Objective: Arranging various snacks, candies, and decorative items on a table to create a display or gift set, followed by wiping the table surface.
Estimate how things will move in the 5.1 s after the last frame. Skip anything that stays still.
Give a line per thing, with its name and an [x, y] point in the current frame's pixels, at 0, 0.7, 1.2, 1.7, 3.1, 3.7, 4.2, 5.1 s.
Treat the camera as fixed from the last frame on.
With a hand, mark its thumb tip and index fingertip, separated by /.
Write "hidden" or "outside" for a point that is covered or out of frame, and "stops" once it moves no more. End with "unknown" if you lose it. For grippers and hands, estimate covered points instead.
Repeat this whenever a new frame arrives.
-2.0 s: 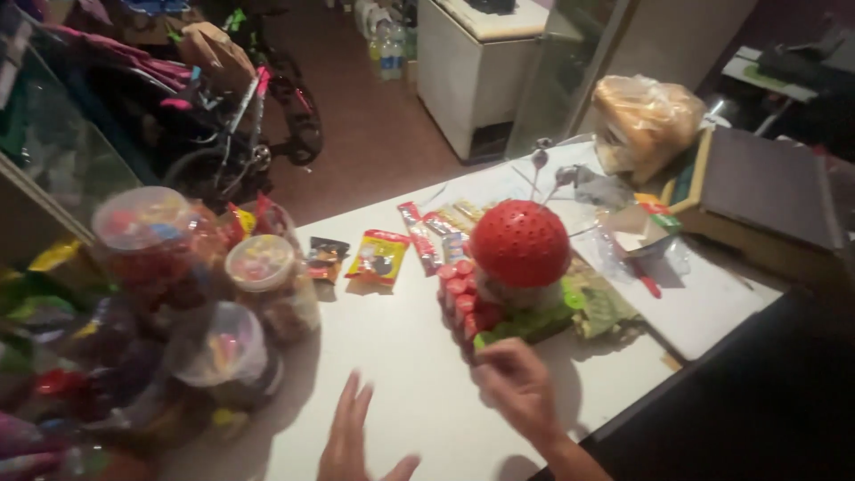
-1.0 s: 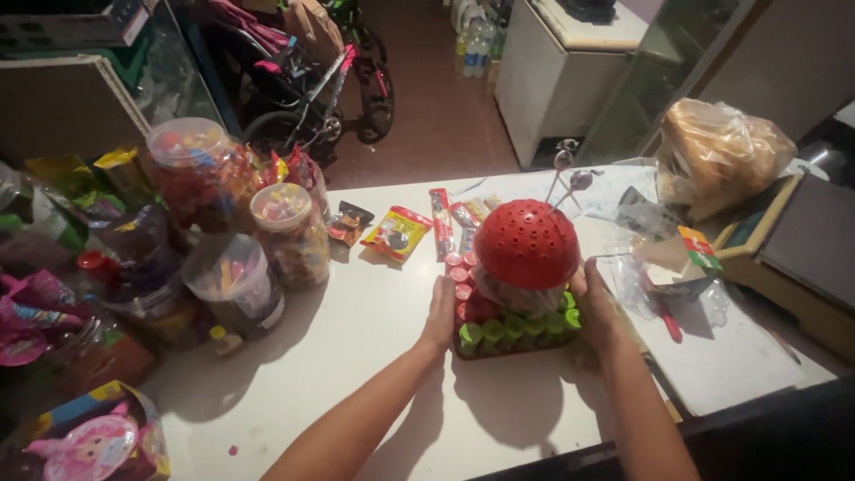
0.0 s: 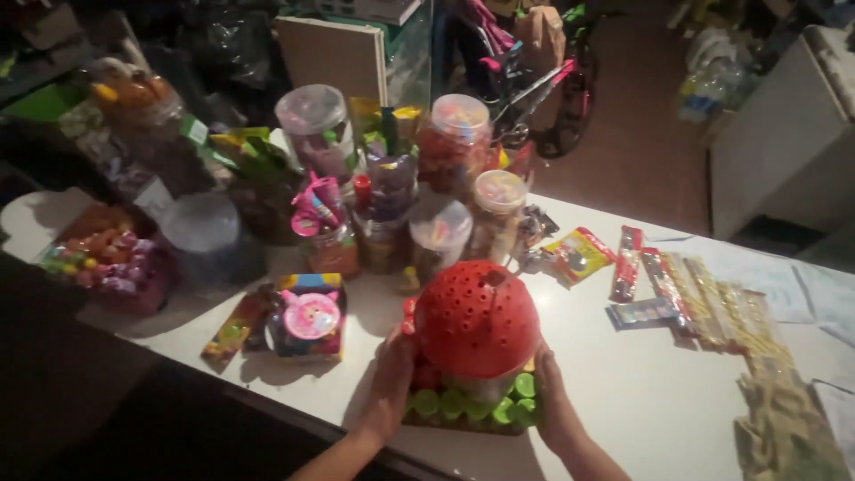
candy tray with red perforated dome: [473, 347] [385, 322] [365, 318] [360, 315] stops
clear plastic tub of blue candies: [211, 251] [211, 251] [211, 251] [211, 251] [211, 251] [211, 251] [211, 251] [191, 246]
round clear plastic lid: [200, 223] [200, 223] [200, 223] [200, 223] [200, 223] [200, 223] [200, 223] [182, 224]
candy box with pink round toy: [310, 318] [286, 304] [277, 299] [271, 300] [247, 304] stops
narrow bag of colorful candies: [236, 329] [236, 329] [236, 329] [236, 329] [229, 311] [227, 292] [199, 302] [199, 302]
left hand: [408, 326]/[428, 335] [338, 354]/[336, 303] [318, 344]/[308, 296] [297, 339]/[278, 297] [214, 345]/[216, 320] [209, 318]/[214, 302] [218, 274]/[146, 237] [219, 271]/[154, 215]
right hand: [548, 348]/[520, 319] [447, 323]/[438, 294] [429, 323]/[441, 303] [417, 322]/[425, 297] [440, 329]/[446, 331] [456, 333]/[465, 327] [343, 265]/[341, 191] [234, 262]/[153, 212]

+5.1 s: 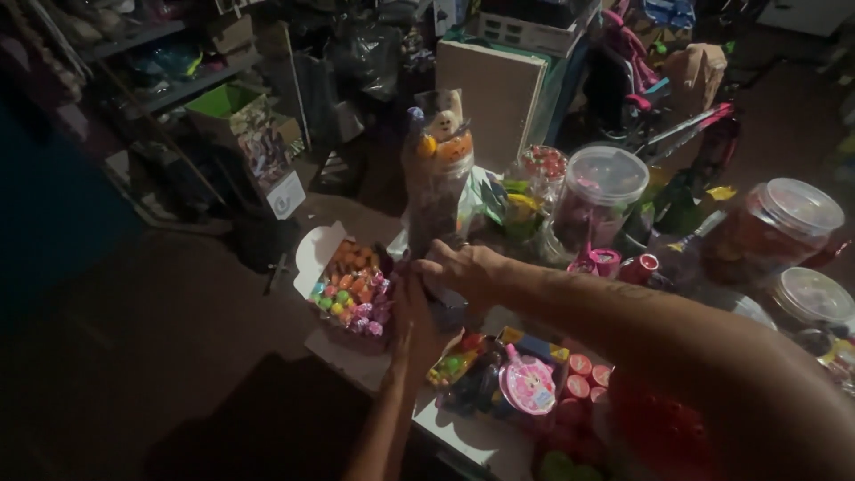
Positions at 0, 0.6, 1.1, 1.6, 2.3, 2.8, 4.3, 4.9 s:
clear plastic tub of blue candies: [441, 301] [472, 288] outside outside outside outside outside outside
round clear plastic lid: [441, 278] [485, 260] outside outside outside outside stops
left hand: [463, 333]/[414, 265] [482, 314]/[438, 238] [840, 404]/outside outside outside outside outside outside
right hand: [476, 324]/[411, 260] [519, 307]/[447, 219] unknown

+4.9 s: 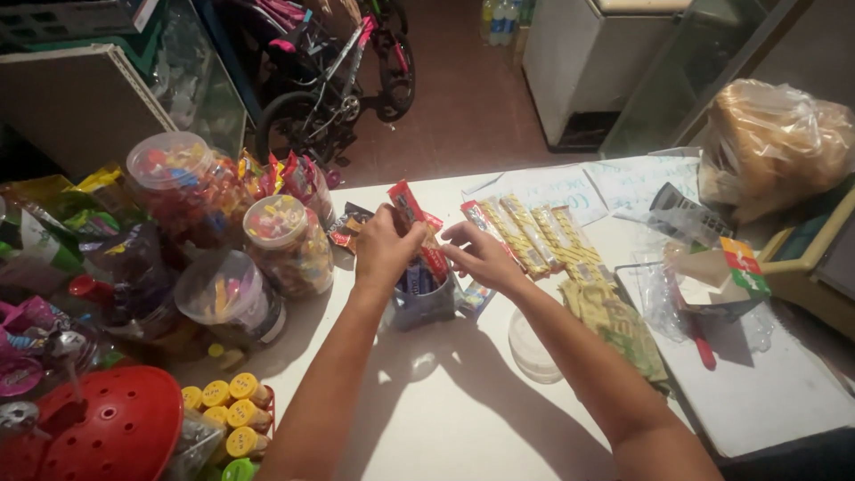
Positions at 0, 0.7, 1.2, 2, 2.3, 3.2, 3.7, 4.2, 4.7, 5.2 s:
long red snack stick packet: [417, 230] [437, 246] [428, 237] stops
small blue candy packet: [474, 298] [474, 298] [484, 294] [408, 260] hidden hidden hidden hidden hidden hidden
long red snack stick packet: [477, 218] [477, 218] [477, 218] [477, 218] [477, 218] [481, 237] [493, 223] [409, 232] [417, 240] [402, 237]
left hand: [424, 224]/[404, 227] [445, 261]/[426, 253] [386, 259]/[374, 253] [408, 265]/[413, 236] [416, 266]/[419, 248] [404, 275]/[401, 265] [402, 274]/[395, 264] [399, 276]/[395, 262] [419, 247]/[417, 231] [412, 239]/[399, 234]
right hand: [439, 248]/[440, 235] [467, 252]/[463, 241] [492, 288]/[480, 283] [417, 274]/[424, 255] [459, 238]/[464, 221] [485, 264]/[502, 258] [479, 247]/[483, 231] [413, 266]/[428, 257] [436, 276]/[442, 275] [446, 288]/[444, 248]

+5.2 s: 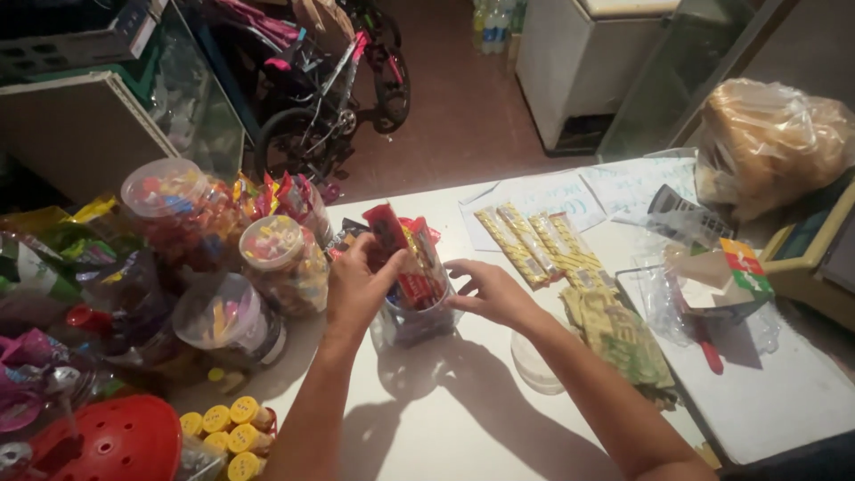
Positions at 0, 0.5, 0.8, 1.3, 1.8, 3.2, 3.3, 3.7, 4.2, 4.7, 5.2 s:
long red snack stick packet: [398, 254] [417, 263] [412, 260] [414, 262] [414, 262] hidden hidden hidden hidden hidden hidden
long red and gold snack packet: [510, 246] [510, 246] [510, 246] [516, 226] [461, 228] [396, 266] [414, 273] [414, 273] [414, 273] [409, 291] [396, 278]
left hand: [407, 257]/[395, 251] [427, 272]/[408, 265] [426, 278]/[403, 264] [401, 280]/[388, 265] [385, 298]/[388, 283] [392, 305]/[388, 286] [401, 319]/[385, 290] [435, 342]/[389, 299] [442, 349]/[378, 294] [425, 344]/[373, 263] [412, 296]/[365, 247]
right hand: [444, 304]/[441, 263] [448, 306]/[439, 262] [488, 263]/[489, 241] [513, 259]/[510, 264] [490, 226]/[492, 221] [412, 289]/[424, 276] [427, 288]/[441, 262] [429, 339]/[436, 297] [460, 334]/[468, 296] [469, 343]/[466, 314] [529, 253]/[535, 252]

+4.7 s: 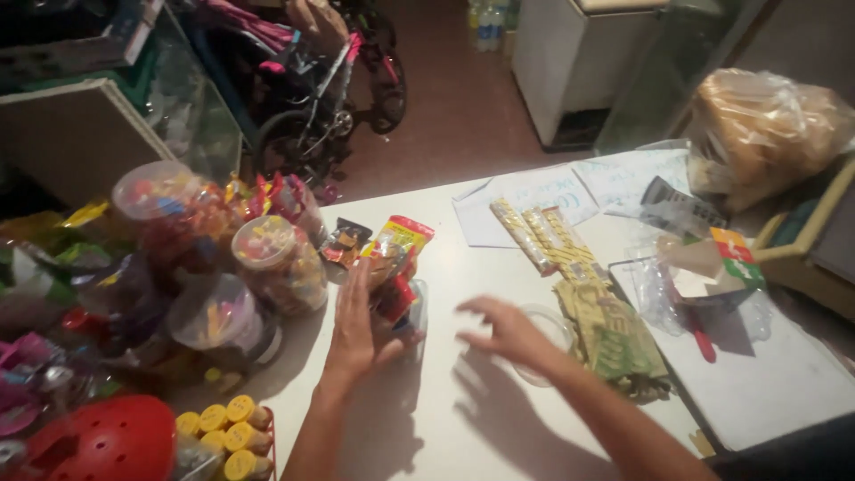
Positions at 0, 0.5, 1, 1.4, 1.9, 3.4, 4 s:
clear plastic tub of blue candies: [401, 314] [400, 317] [396, 324] [399, 325] [399, 326] [392, 325] [388, 327]
long red and gold snack packet: [393, 283] [381, 271] [352, 283] [357, 284] [353, 283] [331, 276] [336, 279]
long yellow striped snack packet: [522, 235] [512, 221] [503, 227] [439, 256] [387, 272] [392, 279] [376, 304]
left hand: [417, 338]/[363, 260] [404, 291]/[355, 244] [393, 290]/[371, 258] [387, 301]/[365, 272] [383, 298]/[363, 271] [375, 295]/[352, 266] [377, 291]/[356, 271]
right hand: [462, 336]/[459, 308] [522, 246]/[528, 245] [513, 230]/[518, 208] [471, 231]/[468, 180] [405, 244]/[394, 218] [429, 269]/[425, 248] [407, 313]/[402, 307]

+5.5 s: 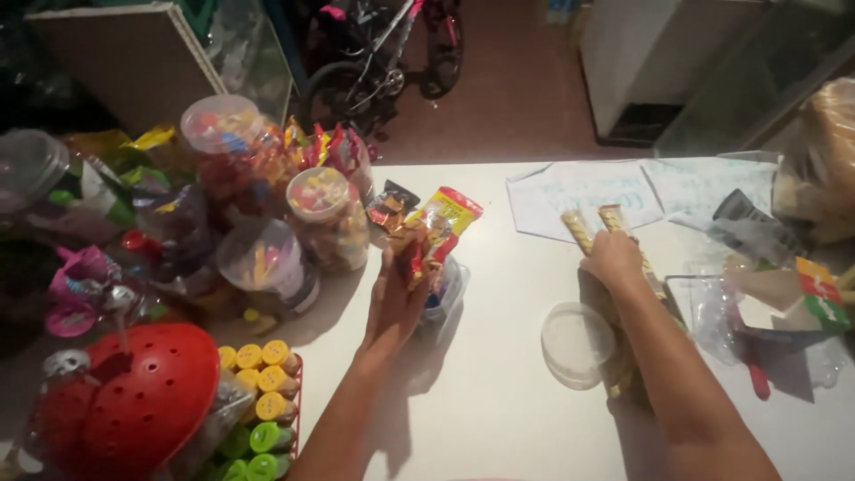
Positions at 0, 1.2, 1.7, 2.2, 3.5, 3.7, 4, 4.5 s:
clear plastic tub of blue candies: [437, 297] [424, 320] [427, 309] [425, 317] [429, 308] stops
long yellow striped snack packet: [580, 234] [456, 296] [483, 265] [459, 233] [520, 238] [503, 228] [491, 210] [497, 214]
right hand: [589, 257]/[602, 248] [432, 315]/[431, 291] [458, 279]/[459, 270] [438, 247]/[447, 255] [500, 244]/[515, 227] [474, 232]/[482, 222] [469, 216]/[475, 223] [471, 213]/[479, 230]

